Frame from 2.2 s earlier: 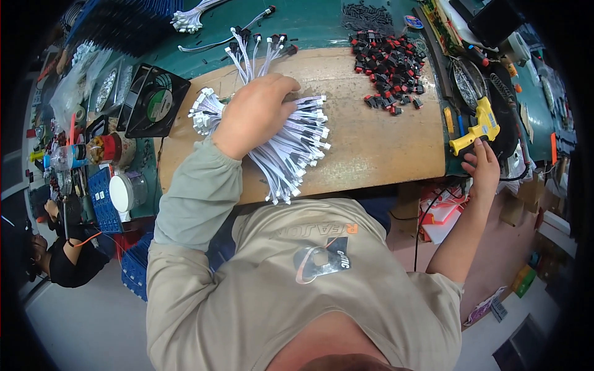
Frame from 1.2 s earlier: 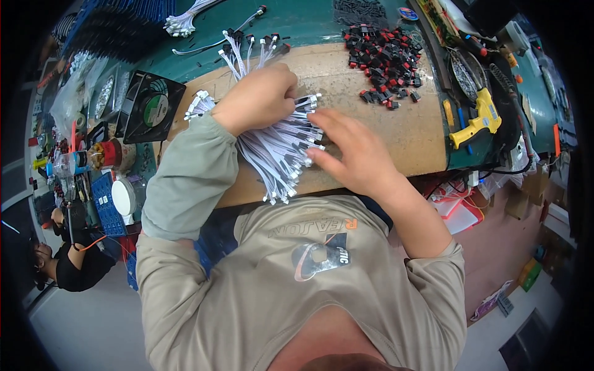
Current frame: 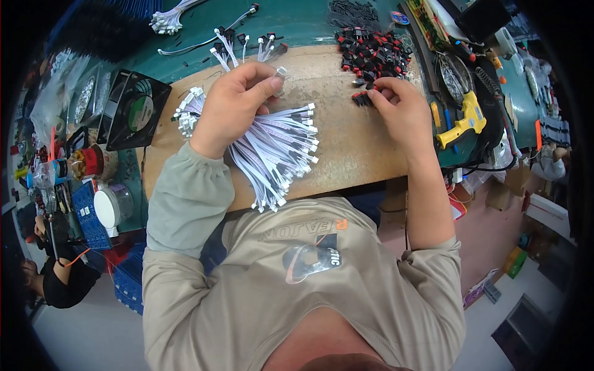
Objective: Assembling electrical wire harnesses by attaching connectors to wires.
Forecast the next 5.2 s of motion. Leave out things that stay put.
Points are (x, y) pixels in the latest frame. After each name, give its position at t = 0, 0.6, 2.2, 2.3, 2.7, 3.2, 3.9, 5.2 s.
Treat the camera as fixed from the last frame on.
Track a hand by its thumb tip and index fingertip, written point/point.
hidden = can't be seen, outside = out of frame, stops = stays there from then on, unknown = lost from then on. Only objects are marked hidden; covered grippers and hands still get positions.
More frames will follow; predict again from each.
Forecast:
yellow soldering gun: (472, 110) (472, 110) (472, 110) (472, 110) (472, 110) (472, 110) (474, 112) (382, 125)
black and red rocker switch: (370, 87) (321, 71) (299, 75) (299, 75) (294, 77) (295, 74) (282, 69) (276, 64)
left hand: (277, 80)/(279, 80) (277, 80)/(280, 76) (276, 79)/(278, 81) (276, 80)/(277, 81) (275, 83)/(272, 84) (277, 82)/(272, 84) (263, 77)/(258, 81) (263, 72)/(260, 77)
right hand: (375, 95)/(381, 87) (329, 78)/(322, 64) (306, 81)/(299, 69) (305, 81)/(298, 69) (298, 83)/(297, 71) (301, 83)/(301, 62) (471, 128)/(466, 134) (357, 167)/(359, 129)

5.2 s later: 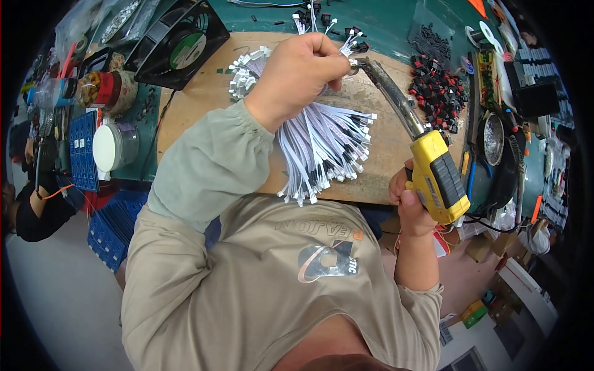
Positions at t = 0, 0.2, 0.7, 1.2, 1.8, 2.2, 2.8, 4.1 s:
yellow soldering gun: (432, 161) (431, 159) (429, 159) (435, 165) (432, 158) (435, 166) (418, 170) (473, 153)
right hand: (400, 192)/(408, 155) (398, 190)/(406, 159) (397, 189)/(405, 158) (407, 197)/(413, 151) (401, 189)/(408, 160) (407, 196)/(413, 153) (389, 189)/(398, 172) (431, 175)/(446, 130)

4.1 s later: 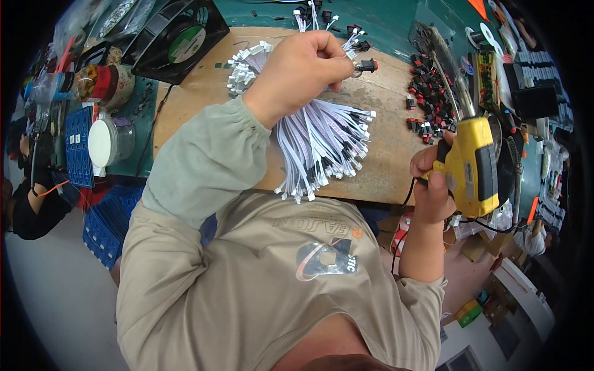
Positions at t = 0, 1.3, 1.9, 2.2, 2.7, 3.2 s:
yellow soldering gun: (473, 153) (426, 63) (423, 66) (419, 67) (419, 72) (404, 77)
white wire with connectors: (354, 68) (358, 84) (355, 88) stops
black and red rocker switch: (368, 66) (384, 93) (382, 95) (381, 96) (384, 97) (379, 101)
left hand: (349, 67)/(340, 69) (360, 101)/(357, 91) (359, 105)/(354, 96) (363, 108)/(361, 97) (365, 102)/(361, 94) (363, 103)/(363, 97)
right hand: (431, 173)/(446, 130) (390, 102)/(401, 82) (390, 105)/(402, 82) (387, 105)/(399, 84) (387, 108)/(404, 81) (379, 118)/(399, 85)

